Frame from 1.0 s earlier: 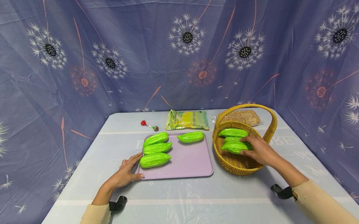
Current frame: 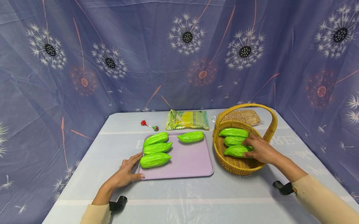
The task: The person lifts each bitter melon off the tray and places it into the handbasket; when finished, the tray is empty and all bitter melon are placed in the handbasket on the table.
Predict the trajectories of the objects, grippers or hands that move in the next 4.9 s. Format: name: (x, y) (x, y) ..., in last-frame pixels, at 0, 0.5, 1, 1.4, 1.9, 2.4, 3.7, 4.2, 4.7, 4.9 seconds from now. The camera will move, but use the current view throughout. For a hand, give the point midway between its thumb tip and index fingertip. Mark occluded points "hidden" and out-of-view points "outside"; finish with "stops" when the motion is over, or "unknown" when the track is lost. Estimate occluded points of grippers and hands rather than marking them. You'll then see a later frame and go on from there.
right hand: (244, 151) (244, 152) (242, 152) (242, 155) (242, 154) (242, 152) (227, 149) (211, 150) (197, 152) (193, 152)

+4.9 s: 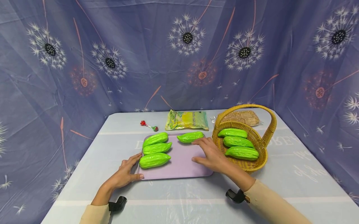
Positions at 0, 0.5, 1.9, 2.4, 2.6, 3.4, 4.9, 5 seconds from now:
green bitter melon: (191, 137) (191, 137) (190, 137) (190, 138) (190, 140) (187, 147) (196, 148) (199, 148)
right hand: (193, 152) (187, 147) (185, 137) (185, 139) (185, 140) (185, 148) (196, 149) (199, 149)

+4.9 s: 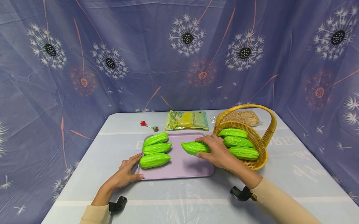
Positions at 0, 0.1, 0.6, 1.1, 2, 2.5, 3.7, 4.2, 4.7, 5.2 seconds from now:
green bitter melon: (196, 148) (199, 148) (214, 149) (226, 151) (234, 158) (235, 160) (238, 162) stops
right hand: (196, 149) (199, 149) (214, 150) (226, 152) (237, 158) (238, 161) (238, 163) stops

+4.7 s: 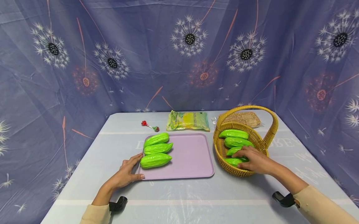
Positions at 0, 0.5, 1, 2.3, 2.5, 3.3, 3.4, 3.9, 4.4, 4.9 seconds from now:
right hand: (236, 164) (236, 164) (232, 159) (191, 166) (186, 167) (169, 165) (167, 164) (161, 164) (158, 164) (156, 163)

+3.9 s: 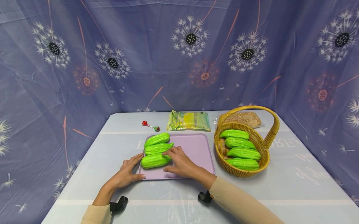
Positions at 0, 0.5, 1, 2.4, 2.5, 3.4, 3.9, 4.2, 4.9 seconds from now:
green bitter melon: (156, 161) (156, 161) (155, 162) (175, 165) (176, 166) (184, 166) (187, 164) (191, 161) (207, 155)
right hand: (162, 164) (159, 164) (157, 163) (177, 166) (179, 167) (186, 169) (189, 166) (194, 163) (212, 157)

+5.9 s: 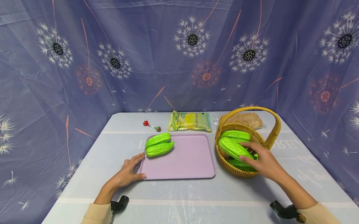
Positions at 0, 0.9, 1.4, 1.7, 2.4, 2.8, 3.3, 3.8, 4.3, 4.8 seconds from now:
green bitter melon: (234, 149) (232, 144) (229, 143) (228, 143) (225, 144) stops
right hand: (241, 152) (237, 143) (232, 142) (230, 143) (228, 142) stops

